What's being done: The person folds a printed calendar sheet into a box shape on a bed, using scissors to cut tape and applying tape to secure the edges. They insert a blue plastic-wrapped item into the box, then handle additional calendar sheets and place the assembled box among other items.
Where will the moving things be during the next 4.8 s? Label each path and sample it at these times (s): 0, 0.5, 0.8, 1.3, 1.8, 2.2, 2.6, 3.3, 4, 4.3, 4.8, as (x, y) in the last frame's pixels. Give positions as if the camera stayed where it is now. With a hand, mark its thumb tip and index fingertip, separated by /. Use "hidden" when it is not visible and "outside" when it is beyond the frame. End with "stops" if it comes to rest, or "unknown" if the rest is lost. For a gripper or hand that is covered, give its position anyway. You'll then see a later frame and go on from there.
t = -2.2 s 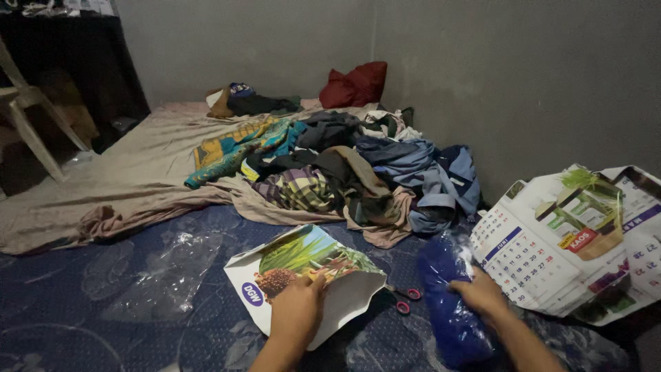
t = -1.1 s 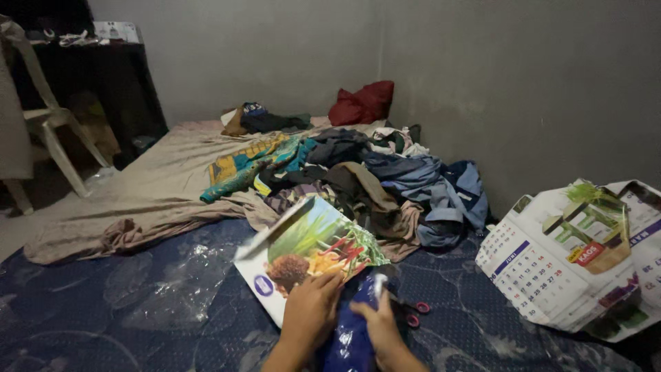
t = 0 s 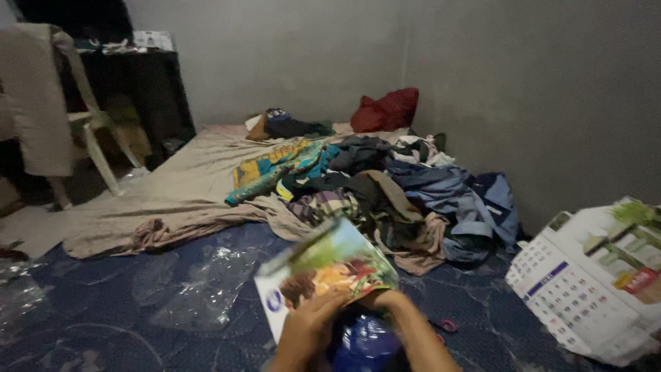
folded calendar paper envelope: (325, 277) (345, 307) (344, 299) (352, 304) (362, 242) (368, 231) (374, 232) (370, 223) (353, 297) (350, 296) (355, 295)
left hand: (334, 307)/(345, 293) (343, 319)/(353, 307) (344, 335)/(352, 318) (312, 355)/(314, 315) (302, 180)/(302, 178) (322, 226)/(294, 198) (306, 209)/(309, 211) (295, 240)/(300, 228) (297, 353)/(313, 327) (322, 370)/(337, 339) outside/(349, 353)
right hand: (341, 301)/(334, 294) (340, 305)/(337, 292) (339, 343)/(338, 312) (413, 337)/(401, 308) (429, 190)/(426, 194) (422, 226)/(428, 201) (441, 229)/(438, 212) (446, 229)/(440, 222) (429, 364)/(401, 347) (405, 371)/(383, 344) (410, 365)/(389, 347)

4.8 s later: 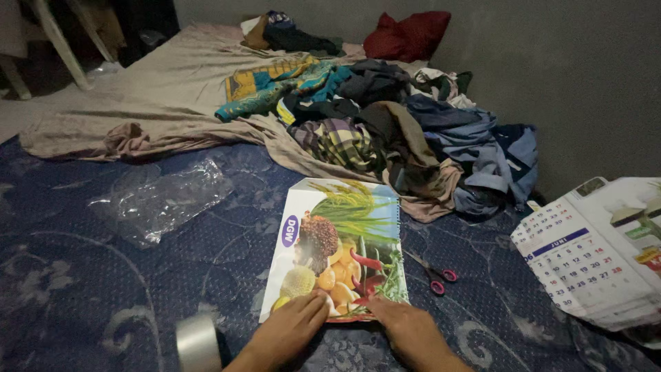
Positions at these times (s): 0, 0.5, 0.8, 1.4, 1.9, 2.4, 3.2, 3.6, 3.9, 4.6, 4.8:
roll of clear tape: (198, 344) (198, 344) (198, 344) (198, 344) (197, 341) (256, 289) (259, 275) (269, 274) (263, 272) (277, 277) (288, 275)
left hand: (314, 326)/(323, 304) (307, 303)/(300, 302) (298, 304)/(303, 293) (323, 332)/(331, 303) outside/(207, 285) (248, 264)/(267, 269) (277, 272)/(266, 263) (217, 251)/(219, 249) (286, 281)/(266, 265) (247, 254)/(248, 257) (234, 245)/(238, 246)
right hand: (383, 321)/(365, 302) (385, 307)/(383, 300) (382, 312)/(383, 295) (359, 316)/(362, 289) (424, 263)/(424, 254) (290, 323)/(298, 269) (300, 297)/(306, 254) (303, 297)/(310, 258) (299, 299)/(310, 261) (303, 303)/(310, 267) (308, 302)/(315, 277)

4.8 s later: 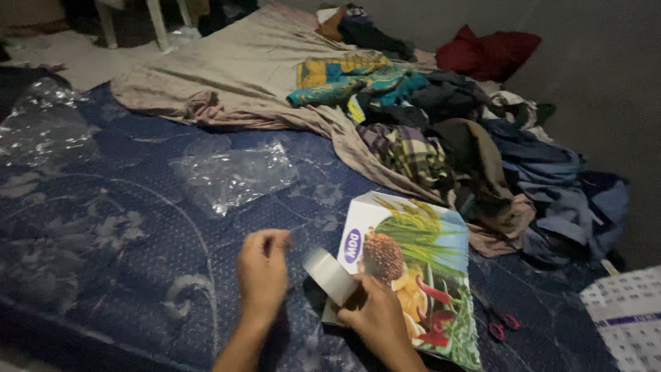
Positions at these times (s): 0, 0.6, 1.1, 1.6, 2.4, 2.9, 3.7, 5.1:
folded calendar paper envelope: (403, 273) (403, 273) (403, 273) (403, 273) (403, 273) (403, 273) (389, 268) (392, 261)
pink-handled scissors: (493, 316) (472, 312) (464, 311) (503, 315) (358, 287) (366, 285) (484, 320) (484, 320)
roll of clear tape: (332, 277) (339, 280) (314, 283) (307, 286) (303, 296) (277, 314) stops
left hand: (280, 232)/(283, 234) (320, 232)/(317, 232) (321, 231)/(317, 231) (318, 234)/(311, 231) (318, 249)/(311, 245) (314, 228)/(308, 227) (387, 280)/(379, 275) (389, 342)/(398, 322)
right hand: (338, 307)/(349, 284) (467, 300)/(478, 287) (464, 325)/(468, 301) (507, 345)/(507, 310) (364, 301)/(342, 275) (374, 296)/(351, 266) (416, 362)/(413, 338) (410, 322)/(421, 326)

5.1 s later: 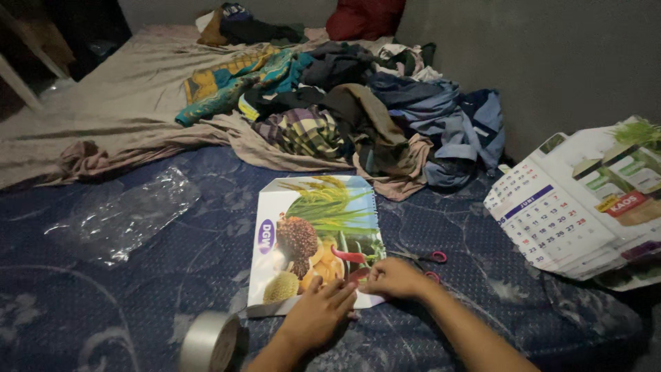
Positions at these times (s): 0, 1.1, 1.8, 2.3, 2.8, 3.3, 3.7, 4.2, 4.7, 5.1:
folded calendar paper envelope: (316, 243) (302, 246) stops
pink-handled scissors: (419, 260) (419, 260) (419, 260) (419, 260) (419, 260) (419, 260) (412, 259) (449, 263) (281, 295) (231, 303)
roll of clear tape: (211, 344) (212, 341) (218, 335) (219, 325) (211, 329) (198, 330) (196, 325) (191, 328) (191, 333) (179, 344)
left hand: (344, 318)/(349, 296) outside/(227, 299) (213, 371)/(210, 321) (208, 346)/(220, 315) (207, 330)/(215, 324) (204, 301)/(205, 297) (197, 293)/(196, 285) (195, 287)/(200, 281) (212, 285)/(211, 277) (204, 286)/(210, 284)
right hand: (361, 290)/(374, 289) (354, 257)/(357, 253) (252, 316)/(217, 304) (256, 299)/(224, 289) (248, 301)/(227, 291) (304, 271)/(288, 254) (425, 265)/(421, 252) (452, 274)/(446, 252) (316, 304)/(293, 272) (264, 302)/(239, 287)

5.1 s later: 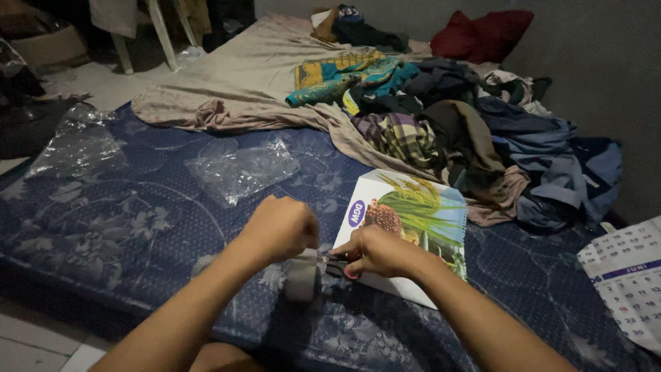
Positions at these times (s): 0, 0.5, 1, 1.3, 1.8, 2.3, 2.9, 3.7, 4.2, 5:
pink-handled scissors: (337, 262) (359, 267) (500, 289) (517, 298) stops
roll of clear tape: (303, 278) (310, 297) stops
left hand: (308, 242)/(312, 242) (319, 224)/(314, 218) (358, 254)/(354, 249) (365, 253)/(361, 250) (354, 274)/(356, 266) (352, 294)/(351, 283) (369, 305)/(360, 269) (398, 313)/(406, 288) (409, 307)/(403, 304) (417, 331)/(405, 294)
right hand: (349, 275)/(329, 254) (366, 284)/(353, 249) (513, 306)/(512, 294) (394, 307)/(381, 287) (373, 297)/(363, 283) (379, 293)/(370, 280) (400, 312)/(391, 285) (441, 318)/(435, 298) (425, 282)/(425, 269) (415, 300)/(411, 276)

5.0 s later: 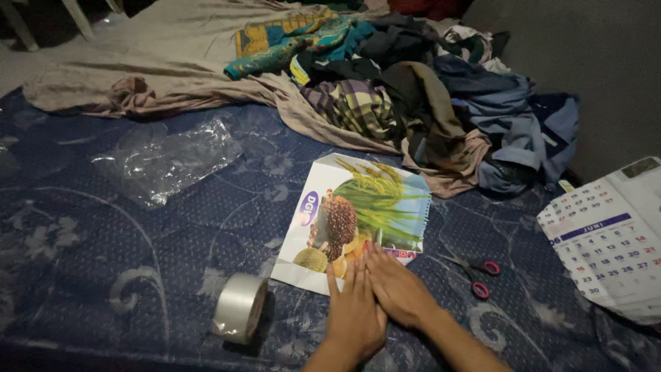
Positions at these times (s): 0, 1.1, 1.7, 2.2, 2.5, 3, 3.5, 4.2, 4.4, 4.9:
pink-handled scissors: (472, 270) (472, 270) (472, 270) (470, 262) (472, 267) (470, 256) (474, 262) (481, 265) (496, 267) (363, 272)
roll of clear tape: (241, 308) (256, 306) (248, 296) (244, 303) (239, 309) (243, 295) (285, 333) (239, 244) (234, 253) (241, 290)
left hand: (379, 307)/(365, 271) (250, 339)/(268, 273) (231, 308)/(249, 286) (240, 302)/(250, 291) (241, 295)/(250, 291) (251, 266)/(254, 250) (261, 291)/(259, 278) (249, 260)/(249, 252) (233, 266)/(240, 243) (259, 242)/(251, 234)
right hand: (375, 276)/(371, 252) (386, 278)/(400, 237) (435, 279)/(434, 261) (478, 266)/(478, 256) (481, 266)/(480, 248) (482, 257)/(483, 246) (479, 277)/(481, 255) (486, 275)/(491, 262) (495, 281)/(498, 258) (371, 277)/(354, 238)

